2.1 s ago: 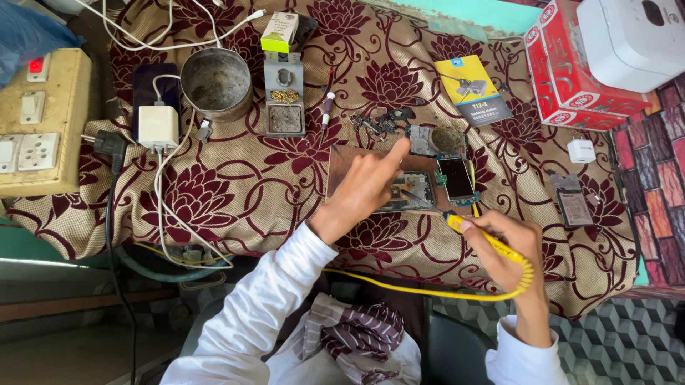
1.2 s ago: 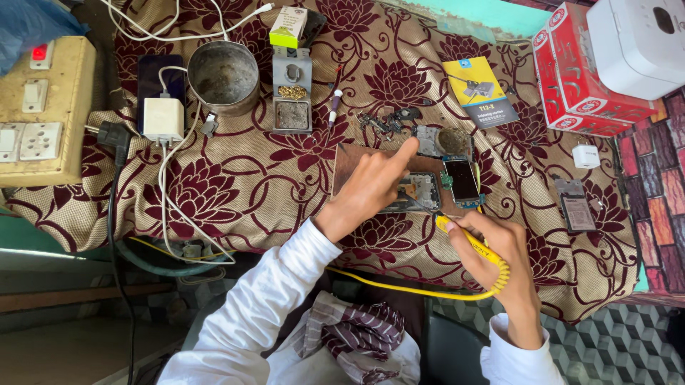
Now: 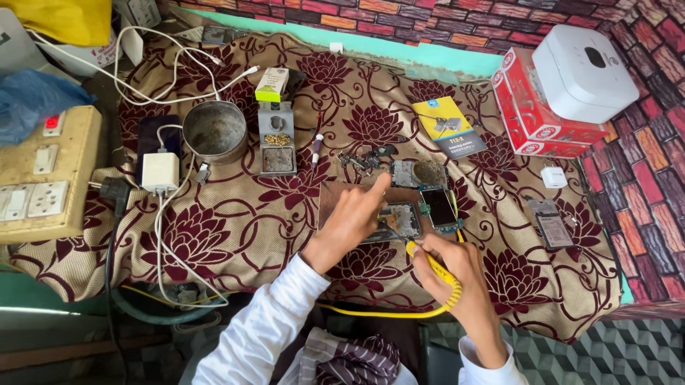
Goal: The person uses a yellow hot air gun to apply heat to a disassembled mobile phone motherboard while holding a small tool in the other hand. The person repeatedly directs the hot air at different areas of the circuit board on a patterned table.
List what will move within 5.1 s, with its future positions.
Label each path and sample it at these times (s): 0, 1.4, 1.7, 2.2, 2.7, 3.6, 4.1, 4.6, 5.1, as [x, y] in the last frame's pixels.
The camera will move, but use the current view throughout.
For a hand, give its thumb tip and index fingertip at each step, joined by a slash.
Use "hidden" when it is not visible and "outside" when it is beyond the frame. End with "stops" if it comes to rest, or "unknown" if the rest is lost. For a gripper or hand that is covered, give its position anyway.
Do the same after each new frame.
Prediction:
yellow soldering iron: [426, 259] [424, 257] [425, 255] [444, 256] [439, 255] [441, 256] stops
left hand: [371, 217]/[383, 176] [372, 219]/[384, 173] [371, 218]/[384, 175] [371, 217]/[384, 174] [372, 218]/[386, 173] [373, 216]/[388, 171] [367, 216]/[374, 182] [371, 195]/[372, 192] [375, 328]/[375, 335]
right hand: [417, 251]/[426, 259] [417, 250]/[426, 259] [417, 248]/[426, 256] [442, 247]/[446, 255] [435, 249]/[440, 254] [437, 249]/[444, 259] stops

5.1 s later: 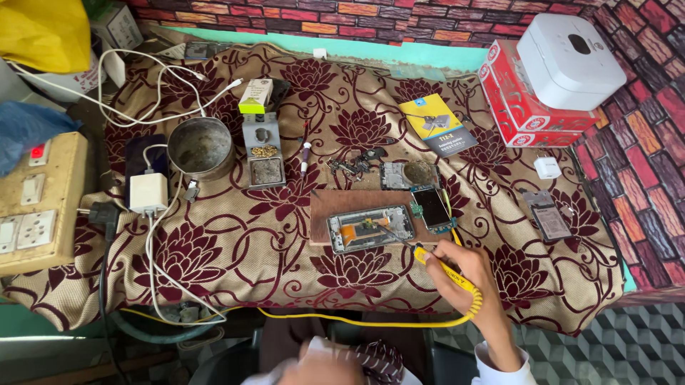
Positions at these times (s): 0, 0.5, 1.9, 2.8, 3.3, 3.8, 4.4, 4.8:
left hand: [359, 345]/[359, 351] outside [334, 176]/[347, 188] [352, 191]/[356, 198] [362, 199]/[350, 180] [365, 200]/[359, 188] [366, 209]/[368, 188] [360, 210]/[367, 185]

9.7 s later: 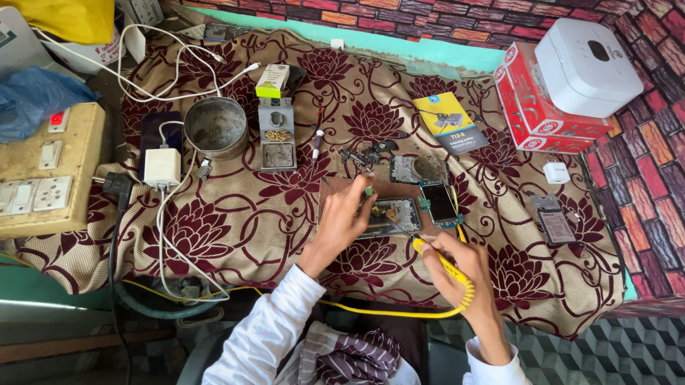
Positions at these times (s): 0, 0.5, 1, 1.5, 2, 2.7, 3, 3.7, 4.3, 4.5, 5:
yellow soldering iron: [433, 256] [431, 255] [428, 236] [427, 217] [424, 216] [433, 235] [442, 252] [439, 258] [432, 260] stops
right hand: [427, 247]/[432, 253] [424, 247]/[430, 255] [419, 227]/[434, 240] [418, 213]/[431, 223] [415, 215]/[428, 223] [425, 232]/[431, 239] [437, 247]/[437, 244] [432, 254]/[436, 250] [424, 255]/[427, 255] stops

